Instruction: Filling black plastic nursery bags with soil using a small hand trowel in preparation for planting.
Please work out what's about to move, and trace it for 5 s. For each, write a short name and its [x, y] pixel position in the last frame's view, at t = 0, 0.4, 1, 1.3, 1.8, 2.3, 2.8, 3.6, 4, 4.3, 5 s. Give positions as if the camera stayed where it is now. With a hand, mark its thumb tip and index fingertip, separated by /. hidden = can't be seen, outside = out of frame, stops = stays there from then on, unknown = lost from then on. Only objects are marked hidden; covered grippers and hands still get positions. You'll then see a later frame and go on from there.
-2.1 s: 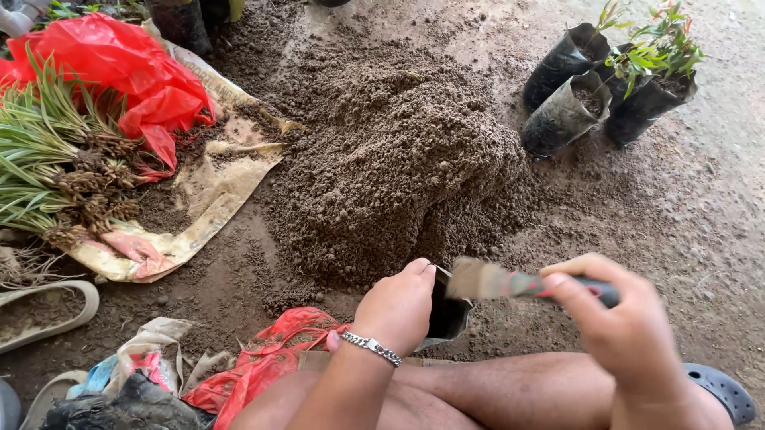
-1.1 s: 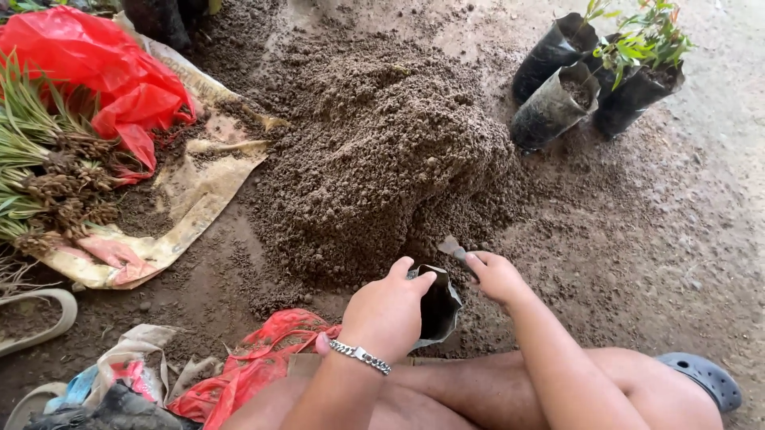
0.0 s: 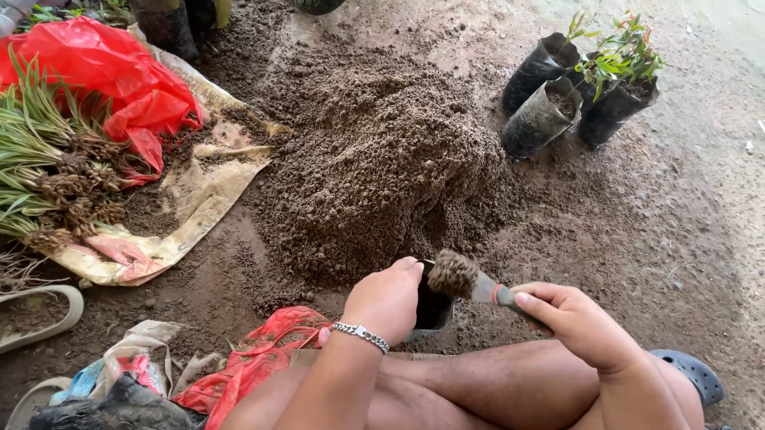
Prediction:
small metal trowel with dark handle: [497, 294] [458, 308] [445, 307] [458, 314] [495, 261] [483, 274] [475, 272] [479, 264] [483, 259] [496, 263] [508, 252]
left hand: [403, 299]/[413, 288] [405, 296]/[414, 283] [405, 295]/[413, 287] [402, 300]/[414, 285] [405, 302]/[422, 278] [415, 298]/[423, 266] [419, 295]/[424, 264] [416, 291]/[421, 252] [412, 292]/[421, 281] [405, 303]/[420, 285] [398, 302]/[413, 267]
right hand: [522, 301]/[504, 303] [470, 318]/[461, 305] [444, 327]/[442, 313] [471, 330]/[456, 315] [513, 256]/[506, 258] [488, 277]/[490, 286] [480, 275]/[486, 276] [484, 265]/[487, 267] [491, 263]/[488, 262] [508, 269]/[501, 269] [524, 262]/[521, 255]

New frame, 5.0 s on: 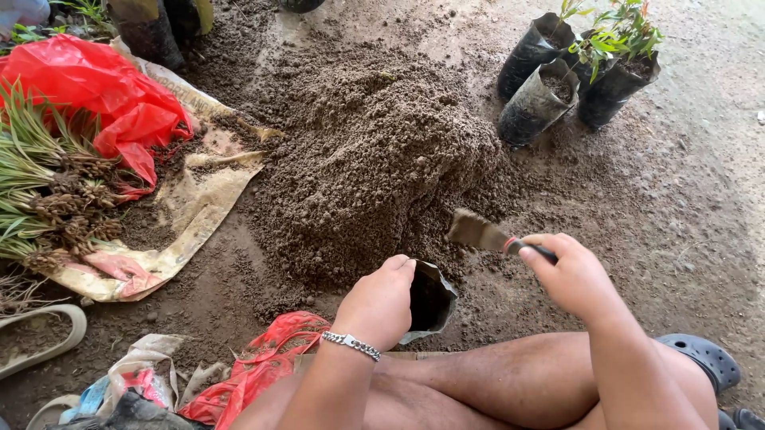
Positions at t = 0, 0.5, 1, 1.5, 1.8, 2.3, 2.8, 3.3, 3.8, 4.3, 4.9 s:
small metal trowel with dark handle: [506, 242] [495, 253] [487, 249] [496, 254] [499, 284] [445, 291] [436, 294] [524, 222] [507, 237] [494, 237] [497, 248]
left hand: [393, 301]/[408, 264] [397, 296]/[409, 267] [394, 289]/[404, 248] [403, 298]/[381, 295] [397, 297]/[381, 302] [387, 294]/[383, 302] [387, 292]/[384, 301] [398, 285]/[384, 286] [401, 287]/[383, 289] [396, 289]/[381, 285] [395, 278]/[389, 287]
right hand: [523, 252]/[520, 244] [503, 256]/[502, 257] [495, 252]/[491, 251] [510, 258]/[502, 254] [521, 287]/[505, 289] [450, 300]/[451, 286] [438, 304]/[442, 297] [539, 217]/[538, 222] [514, 243]/[516, 243] [502, 243]/[500, 240] [518, 254]/[507, 250]

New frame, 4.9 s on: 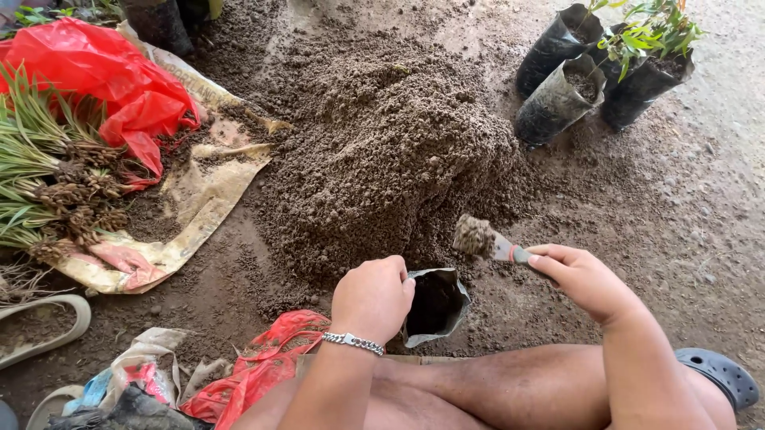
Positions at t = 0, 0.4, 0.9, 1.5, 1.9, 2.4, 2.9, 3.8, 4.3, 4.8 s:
small metal trowel with dark handle: [512, 253] [481, 300] [473, 304] [438, 323] [447, 322] [503, 295] [468, 294] [528, 256] [526, 267] [498, 257]
left hand: [404, 282]/[397, 291] [404, 279]/[396, 287] [395, 303]/[385, 306] [393, 308]/[387, 313] [394, 307]/[387, 312] [402, 303]/[386, 309] [402, 306]/[395, 315] [411, 310]/[390, 318] [417, 309]/[396, 313] [416, 307]/[396, 310]
right hand: [535, 261]/[522, 255] [503, 307]/[490, 299] [470, 314]/[468, 299] [446, 335]/[445, 326] [447, 339]/[447, 324] [479, 292]/[486, 294] [468, 301]/[480, 322] [517, 236]/[516, 253] [529, 268]/[541, 269] [499, 259]/[504, 257]

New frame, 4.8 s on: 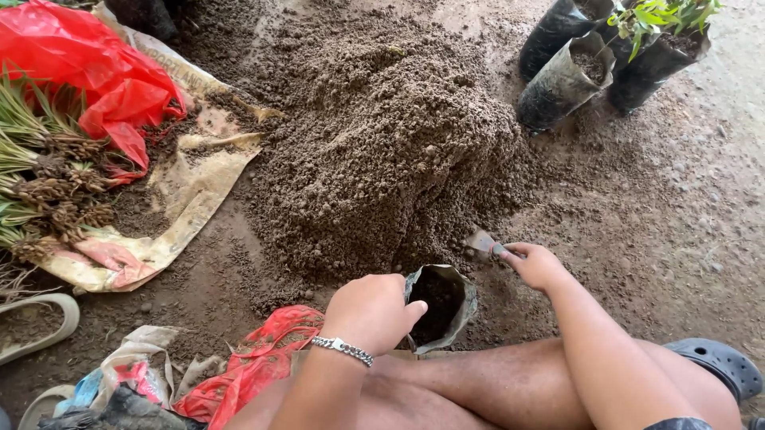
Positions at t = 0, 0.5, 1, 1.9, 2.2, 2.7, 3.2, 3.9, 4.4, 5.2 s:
small metal trowel with dark handle: [500, 251] [499, 245] [511, 248] [477, 309] [462, 317] [552, 246] [520, 239] [511, 232] [521, 228] [476, 318]
left hand: [413, 309]/[393, 311] [412, 306]/[395, 309] [407, 299]/[398, 305] [400, 306]/[401, 309] [399, 304]/[400, 307] [408, 295]/[397, 294] [413, 299]/[393, 296] [416, 299]/[394, 298] [414, 295]/[396, 291] [403, 294]/[397, 298]
right hand: [501, 253]/[506, 250] [504, 249]/[506, 245] [521, 262]/[518, 249] [480, 319]/[480, 311] [464, 321]/[465, 314] [572, 247]/[566, 241] [530, 243]/[532, 248] [514, 234]/[515, 229] [535, 238]/[525, 232] [482, 329]/[477, 309]

